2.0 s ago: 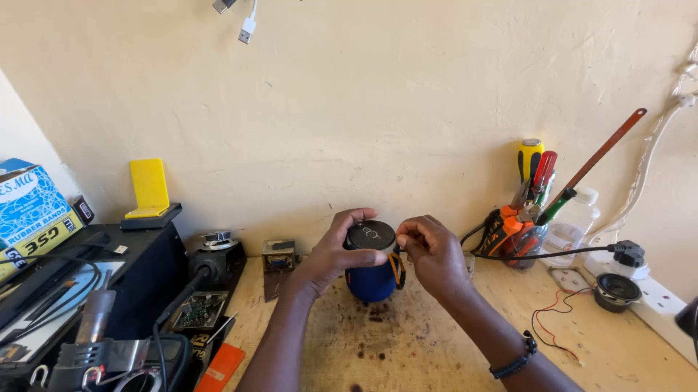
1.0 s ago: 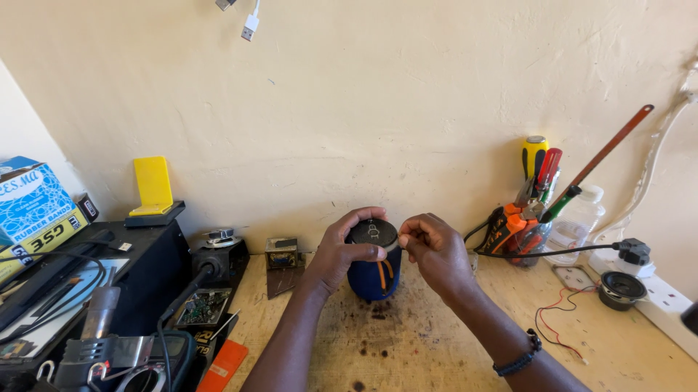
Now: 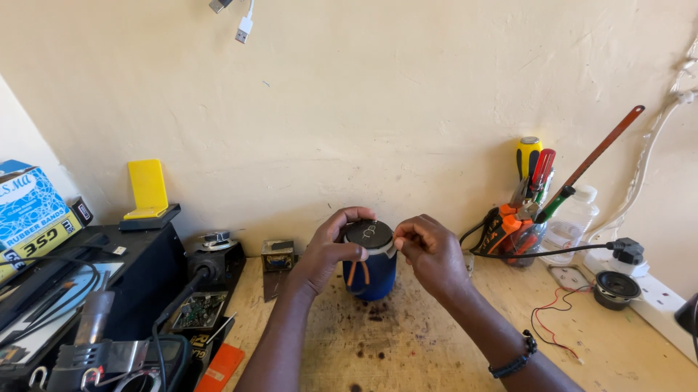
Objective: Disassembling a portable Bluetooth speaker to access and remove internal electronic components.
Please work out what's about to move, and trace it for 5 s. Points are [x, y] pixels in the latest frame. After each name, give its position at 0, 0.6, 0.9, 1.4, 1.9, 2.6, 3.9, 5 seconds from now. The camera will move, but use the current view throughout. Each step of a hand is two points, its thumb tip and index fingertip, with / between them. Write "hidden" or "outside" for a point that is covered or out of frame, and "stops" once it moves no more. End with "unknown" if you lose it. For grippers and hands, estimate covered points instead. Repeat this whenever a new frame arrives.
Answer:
left hand: [372, 253]/[372, 213] [391, 261]/[380, 221] [393, 260]/[382, 219] [388, 257]/[374, 212] [387, 255]/[377, 212] [386, 253]/[380, 211] [375, 260]/[378, 217] [385, 256]/[374, 217]

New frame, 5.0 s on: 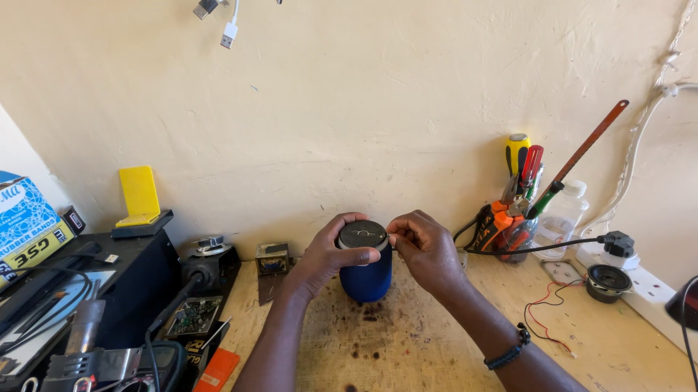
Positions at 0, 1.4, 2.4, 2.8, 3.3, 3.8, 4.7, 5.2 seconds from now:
left hand: [377, 257]/[367, 218] [378, 265]/[377, 222] [377, 269]/[380, 224] [377, 271]/[380, 225] [376, 267]/[380, 221] [374, 265]/[379, 222] [372, 267]/[376, 233] [371, 259]/[374, 240]

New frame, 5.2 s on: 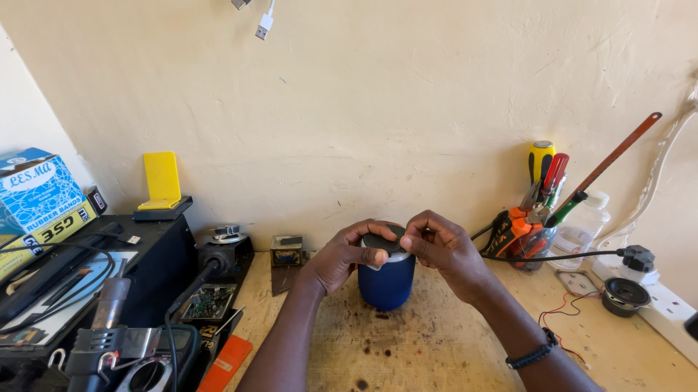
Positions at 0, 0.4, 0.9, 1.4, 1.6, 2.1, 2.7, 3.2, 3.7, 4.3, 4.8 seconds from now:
left hand: [388, 256]/[391, 237] [388, 260]/[390, 239] [391, 261]/[395, 222] [394, 270]/[398, 219] [393, 270]/[398, 219] [389, 262]/[395, 218] [370, 217]/[390, 207] [366, 211]/[388, 205] [374, 214]/[391, 209] [380, 237]/[395, 224] [394, 253]/[404, 224]
right hand: [403, 241]/[406, 239] [402, 242]/[406, 240] [407, 247]/[409, 237] [410, 244]/[410, 236] [410, 242]/[409, 233] [408, 241]/[408, 231] [411, 230]/[408, 223] [414, 226]/[410, 219] [419, 220]/[413, 224] [407, 235]/[410, 232] [415, 238]/[416, 232]

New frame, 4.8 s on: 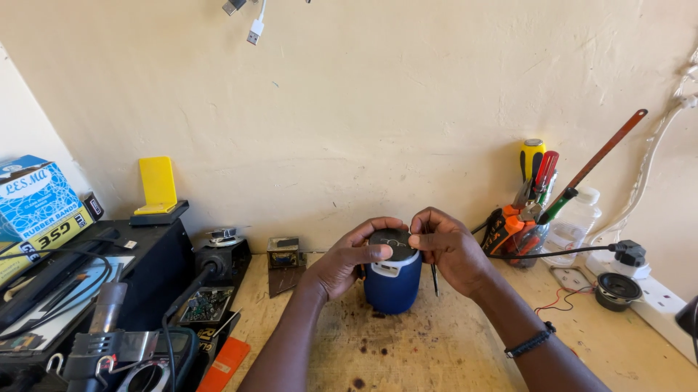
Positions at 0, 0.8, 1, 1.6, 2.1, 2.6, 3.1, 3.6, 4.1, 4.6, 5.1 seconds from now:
blue portable Bluetooth speaker: [393, 273] [395, 272] [385, 255] [381, 245] [391, 247] [393, 248] [391, 246] [386, 243] [389, 244] [385, 242] [382, 242]
thin metal pry tool: [434, 278] [432, 262] [435, 227] [407, 237] [409, 237] hidden hidden hidden hidden hidden hidden
left hand: [389, 253]/[399, 224] [398, 288]/[398, 229] [391, 260]/[379, 211] [399, 254]/[374, 206] [412, 255]/[405, 215] [416, 251]/[407, 221] [412, 246]/[405, 218] [406, 248]/[367, 205] [411, 252]/[371, 209] [404, 248]/[365, 207] [401, 244]/[363, 209]
right hand: [411, 238]/[412, 232] [419, 232]/[423, 210] [425, 238]/[427, 222] [409, 240]/[405, 234] [415, 243]/[411, 232] [415, 247]/[415, 240] [421, 250]/[412, 243] [416, 252]/[406, 243] [419, 243]/[411, 238] [409, 247]/[407, 238] [407, 239]/[403, 233]

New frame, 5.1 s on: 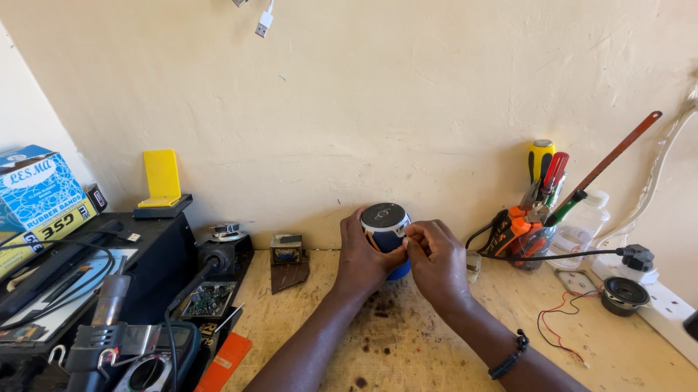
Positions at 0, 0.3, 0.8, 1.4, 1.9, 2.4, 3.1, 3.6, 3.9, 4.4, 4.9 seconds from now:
blue portable Bluetooth speaker: [386, 241] [385, 243] [392, 244] [393, 246] [387, 249] [388, 256] [386, 263] [391, 266] [395, 269] [387, 272] [387, 267]
thin metal pry tool: hidden [402, 240] hidden hidden [424, 224] [413, 235] hidden hidden hidden hidden hidden
left hand: [405, 243]/[367, 206] [407, 247]/[375, 203] [420, 254]/[375, 208] [418, 257]/[374, 212] [407, 258]/[381, 204] [409, 256]/[390, 212] [407, 253]/[393, 214] [398, 259]/[396, 216] [419, 264]/[401, 222] [409, 266]/[403, 218] [401, 262]/[400, 217]
right hand: [411, 238]/[408, 232] [403, 248]/[403, 239] [412, 239]/[412, 232] [416, 235]/[415, 227] [425, 232]/[422, 221] [420, 238]/[414, 230] [410, 244]/[410, 232] [420, 239]/[415, 230] [422, 237]/[414, 229] [414, 244]/[409, 234] [420, 239]/[411, 230]

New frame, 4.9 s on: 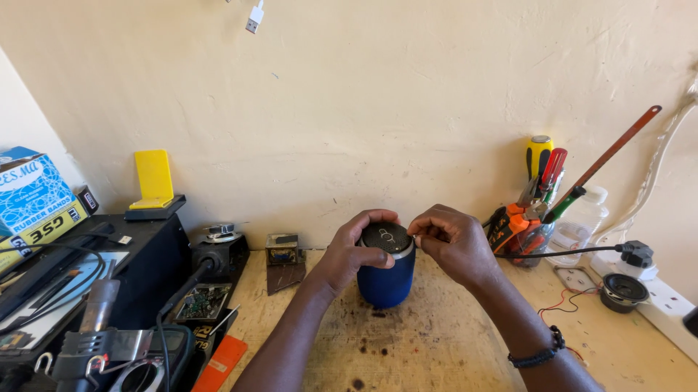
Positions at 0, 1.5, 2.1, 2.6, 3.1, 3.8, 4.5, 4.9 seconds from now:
left hand: [399, 262]/[398, 217] [410, 273]/[403, 215] [407, 272]/[404, 224] [408, 273]/[400, 220] [406, 277]/[399, 214] [388, 257]/[395, 213] [385, 262]/[391, 216] [400, 261]/[395, 215]
right hand: [418, 238]/[410, 229] [415, 244]/[412, 232] [419, 238]/[411, 229] [415, 241]/[410, 230] [414, 242]/[411, 229] [411, 235]/[400, 225] [406, 231]/[397, 221] [411, 227]/[397, 222]

